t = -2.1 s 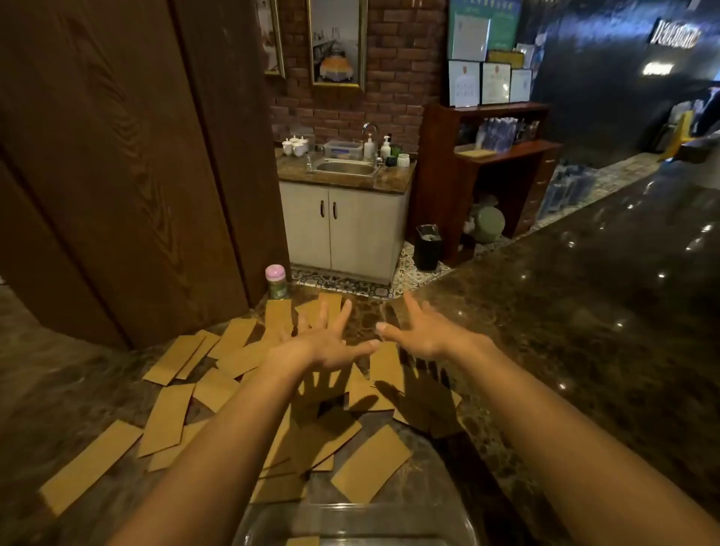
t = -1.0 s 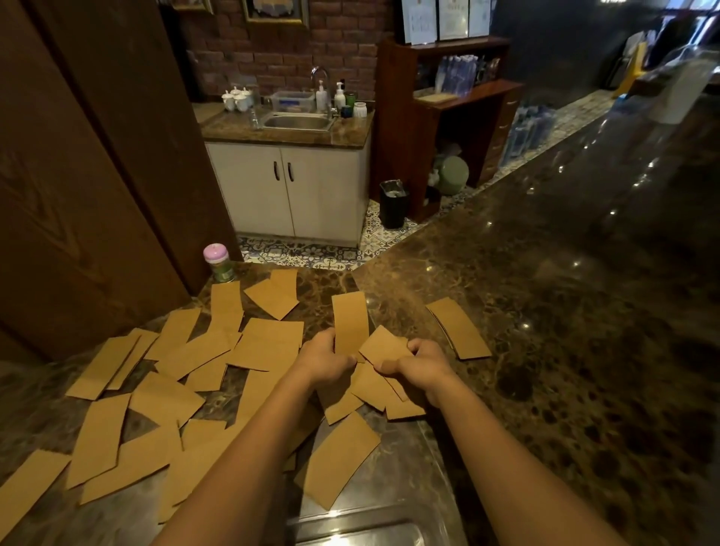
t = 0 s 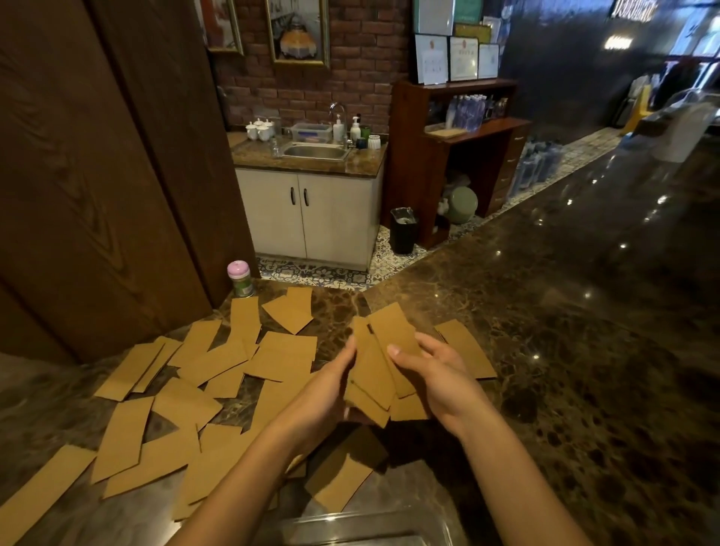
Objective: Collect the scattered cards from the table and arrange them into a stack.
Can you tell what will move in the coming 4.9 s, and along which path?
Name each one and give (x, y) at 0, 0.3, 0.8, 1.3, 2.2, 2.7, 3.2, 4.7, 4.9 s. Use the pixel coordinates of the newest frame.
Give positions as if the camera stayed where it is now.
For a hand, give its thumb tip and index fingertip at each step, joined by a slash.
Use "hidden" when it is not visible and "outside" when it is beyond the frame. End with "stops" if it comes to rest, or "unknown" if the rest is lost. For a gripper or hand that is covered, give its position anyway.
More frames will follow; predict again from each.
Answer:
stack of brown cardboard cards: (382, 362) (350, 363) (344, 397) (325, 441) (344, 425) (364, 482) (354, 501) (348, 414) (356, 413)
left hand: (359, 336)/(394, 344) (362, 352)/(386, 352) (334, 405)/(353, 388) (292, 397)/(338, 368) (385, 501)/(362, 413) (390, 538)/(378, 448) (371, 518)/(369, 457) (338, 392)/(318, 364) (331, 398)/(314, 375)
right hand: (385, 348)/(385, 334) (352, 341)/(356, 320) (385, 349)/(391, 331) (386, 405)/(365, 409) (383, 368)/(377, 346) (409, 320)/(405, 302) (445, 294)/(447, 279) (385, 403)/(371, 374) (399, 395)/(384, 368)

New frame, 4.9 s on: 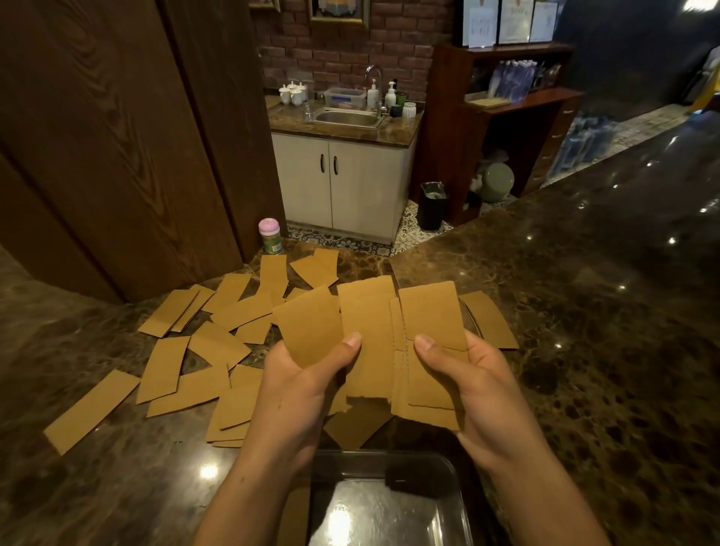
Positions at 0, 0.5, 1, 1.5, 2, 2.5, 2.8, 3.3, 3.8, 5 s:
stack of brown cardboard cards: (382, 349) (368, 342) (352, 361) (383, 346) (394, 340) (400, 342) (390, 354) (410, 323) (390, 334) (372, 364)
left hand: (358, 339)/(342, 318) (326, 314)/(371, 342) (348, 368)/(339, 334) (346, 337)/(359, 321) (371, 375)/(375, 341) (373, 334)/(371, 323) (355, 323)/(398, 326) (360, 356)/(369, 336) (333, 318)/(332, 291) (400, 338)/(395, 285)
right hand: (423, 342)/(410, 318) (421, 356)/(416, 325) (448, 392)/(418, 367) (408, 335)/(400, 312) (420, 319)/(400, 305) (409, 322)/(395, 305) (396, 337)/(384, 323) (424, 305)/(409, 290) (407, 341)/(395, 326) (374, 460)/(374, 362)

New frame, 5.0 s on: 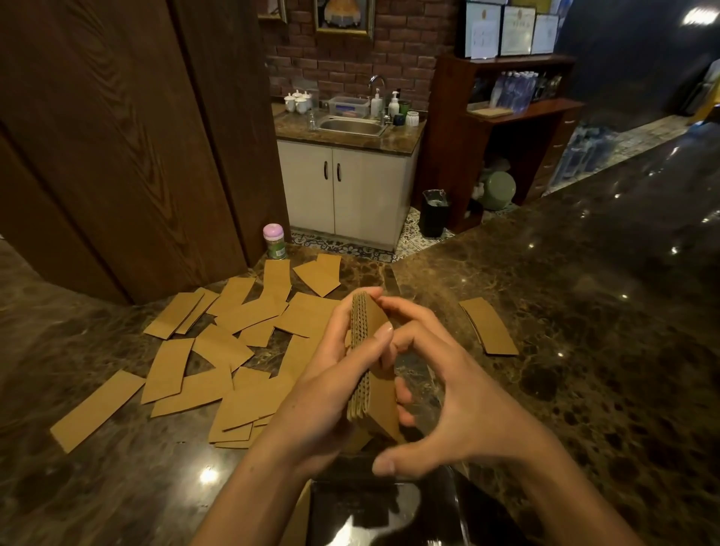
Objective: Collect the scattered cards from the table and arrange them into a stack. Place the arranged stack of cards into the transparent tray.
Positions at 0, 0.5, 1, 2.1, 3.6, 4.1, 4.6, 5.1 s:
stack of brown cardboard cards: (372, 366) (327, 405) (304, 535) (274, 538) (288, 493) stops
stack of brown cardboard cards: (257, 402) (257, 402) (257, 402) (257, 402) (289, 350) (303, 343) (309, 309) (315, 322)
left hand: (400, 339)/(396, 289) (341, 346)/(360, 313) (227, 519)/(222, 462) outside/(243, 491) (296, 401)/(296, 344) (290, 375)/(290, 325) (305, 295)/(314, 292) (311, 299)/(319, 289)
right hand: (374, 458)/(374, 363) (323, 501)/(331, 388) outside/(298, 498) outside/(266, 504) (312, 397)/(313, 320) (319, 376)/(327, 317) (296, 313)/(342, 270) (369, 281)/(412, 243)

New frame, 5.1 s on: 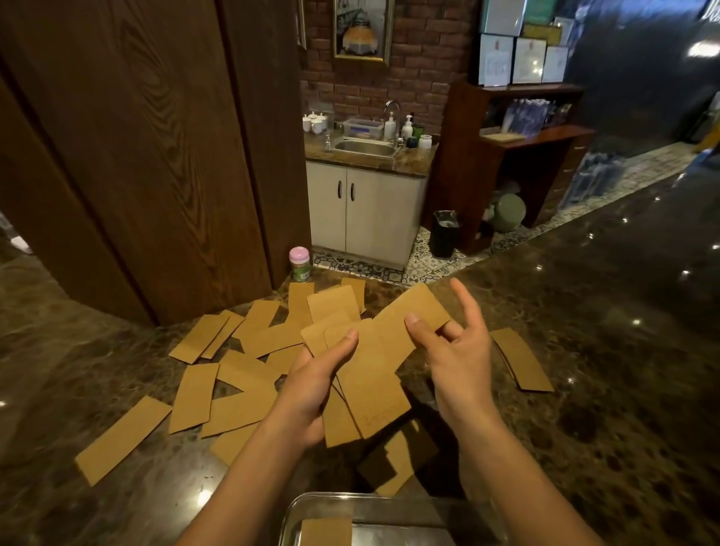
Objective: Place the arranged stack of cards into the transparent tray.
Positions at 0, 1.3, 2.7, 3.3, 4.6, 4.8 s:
stack of brown cardboard cards: (362, 360) (366, 367) (396, 367) (397, 372) (396, 368) (393, 365)
left hand: (356, 335)/(361, 323) (386, 350)/(373, 322) (377, 344)/(388, 339) (389, 376)/(380, 346) (396, 381)/(378, 347) (399, 390)/(372, 352)
right hand: (414, 317)/(456, 279) (400, 379)/(400, 348) (421, 344)/(415, 330) (434, 342)/(425, 329) (429, 338)/(415, 329) (425, 332)/(413, 324)

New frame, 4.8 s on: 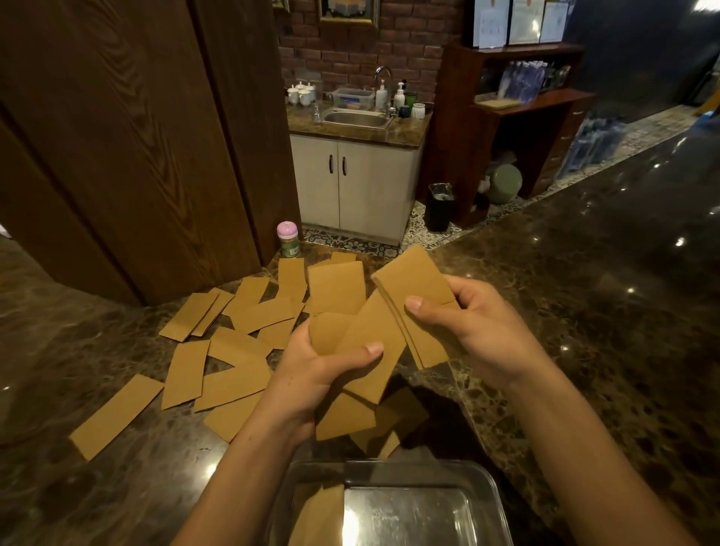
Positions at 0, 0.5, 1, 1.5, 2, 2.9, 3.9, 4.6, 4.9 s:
stack of brown cardboard cards: (377, 332) (371, 332) (376, 331) (387, 331) (395, 325) (398, 338) (433, 322) (435, 312) (412, 336)
left hand: (384, 357)/(358, 321) (378, 337)/(345, 301) (372, 327)/(351, 302) (380, 326)/(360, 294) (388, 342)/(372, 305) (382, 320)/(379, 305) (393, 342)/(389, 305) (399, 349)/(410, 334) (356, 306)/(394, 312)
right hand: (411, 299)/(399, 292) (410, 334)/(396, 324) (417, 318)/(404, 305) (434, 304)/(420, 290) (433, 304)/(424, 291) (421, 330)/(408, 323) (458, 290)/(444, 278) (451, 288)/(430, 282) (447, 362)/(415, 337)

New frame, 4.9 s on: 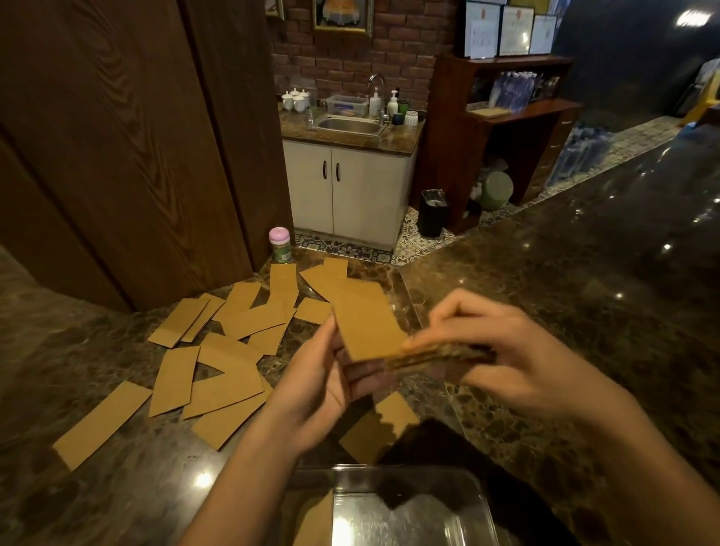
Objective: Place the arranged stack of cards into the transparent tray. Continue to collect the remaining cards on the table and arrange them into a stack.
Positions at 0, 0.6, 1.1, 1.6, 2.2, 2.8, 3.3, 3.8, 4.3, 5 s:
stack of brown cardboard cards: (399, 341) (400, 356) (416, 312) (434, 328) (379, 352) (363, 421) (326, 486) outside outside outside
left hand: (344, 312)/(383, 317) (367, 330)/(394, 322) (385, 354)/(386, 351) (343, 311)/(337, 289) (372, 310)/(386, 288) (368, 366)/(383, 341) (288, 413)/(327, 383) outside outside/(289, 542) (270, 475)/(259, 441)
right hand: (433, 367)/(402, 343) (428, 387)/(412, 375) (424, 289)/(405, 286) (432, 309)/(421, 303) (360, 374)/(377, 322) (359, 504)/(369, 392) outside/(332, 468) outside/(344, 528) outside/(345, 542) (337, 504)/(336, 475)

